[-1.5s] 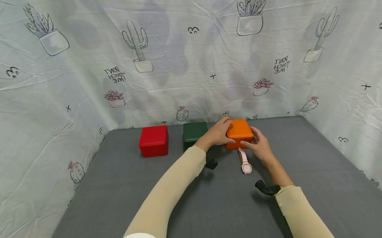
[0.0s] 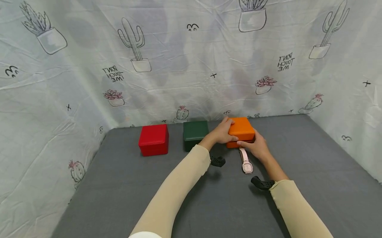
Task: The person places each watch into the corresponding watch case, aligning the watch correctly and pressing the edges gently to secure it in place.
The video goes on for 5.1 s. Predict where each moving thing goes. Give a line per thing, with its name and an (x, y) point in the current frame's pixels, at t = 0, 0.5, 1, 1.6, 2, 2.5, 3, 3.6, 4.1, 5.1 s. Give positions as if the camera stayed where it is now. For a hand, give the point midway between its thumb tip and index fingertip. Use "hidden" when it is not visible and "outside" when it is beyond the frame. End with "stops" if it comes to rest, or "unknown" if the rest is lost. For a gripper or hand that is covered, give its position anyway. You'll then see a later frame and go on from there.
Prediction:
left hand: (236, 130) (233, 127) (232, 125) (229, 115) (229, 113) (227, 112) (228, 121) (228, 121) (234, 131) (239, 133)

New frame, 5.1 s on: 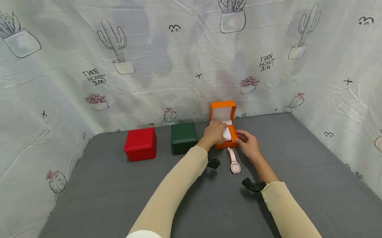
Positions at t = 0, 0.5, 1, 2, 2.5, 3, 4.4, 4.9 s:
white watch cushion: (226, 134) (226, 131) (228, 131) (213, 152) (212, 157) (211, 157) (211, 147) (214, 150)
pink wristwatch: (235, 165) (235, 165) (235, 165) (235, 165) (234, 164) (232, 163) (225, 152) (224, 148)
left hand: (226, 133) (227, 129) (230, 130) (214, 152) (212, 157) (212, 158) (212, 151) (214, 155)
right hand: (235, 135) (235, 136) (234, 136) (232, 151) (228, 161) (226, 161) (218, 149) (217, 145)

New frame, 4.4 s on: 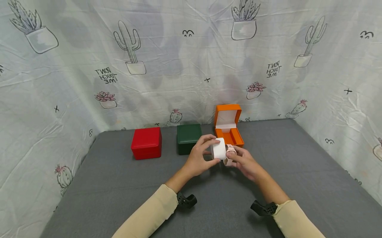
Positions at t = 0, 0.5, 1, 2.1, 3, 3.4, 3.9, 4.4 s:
white watch cushion: (218, 149) (222, 152) (220, 154) (221, 152) (234, 141) (233, 135) stops
pink wristwatch: (230, 154) (230, 150) (227, 152) (224, 150) (235, 139) (233, 133) stops
left hand: (219, 153) (221, 156) (220, 158) (219, 153) (230, 141) (229, 134) stops
right hand: (225, 150) (224, 147) (221, 150) (220, 147) (233, 137) (238, 131) stops

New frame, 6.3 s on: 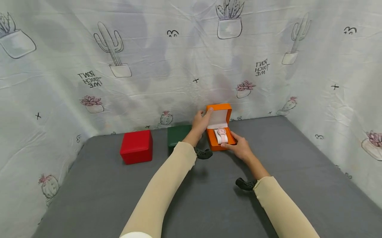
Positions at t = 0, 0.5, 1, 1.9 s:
left hand: (206, 109) (212, 109) (213, 114) (216, 132)

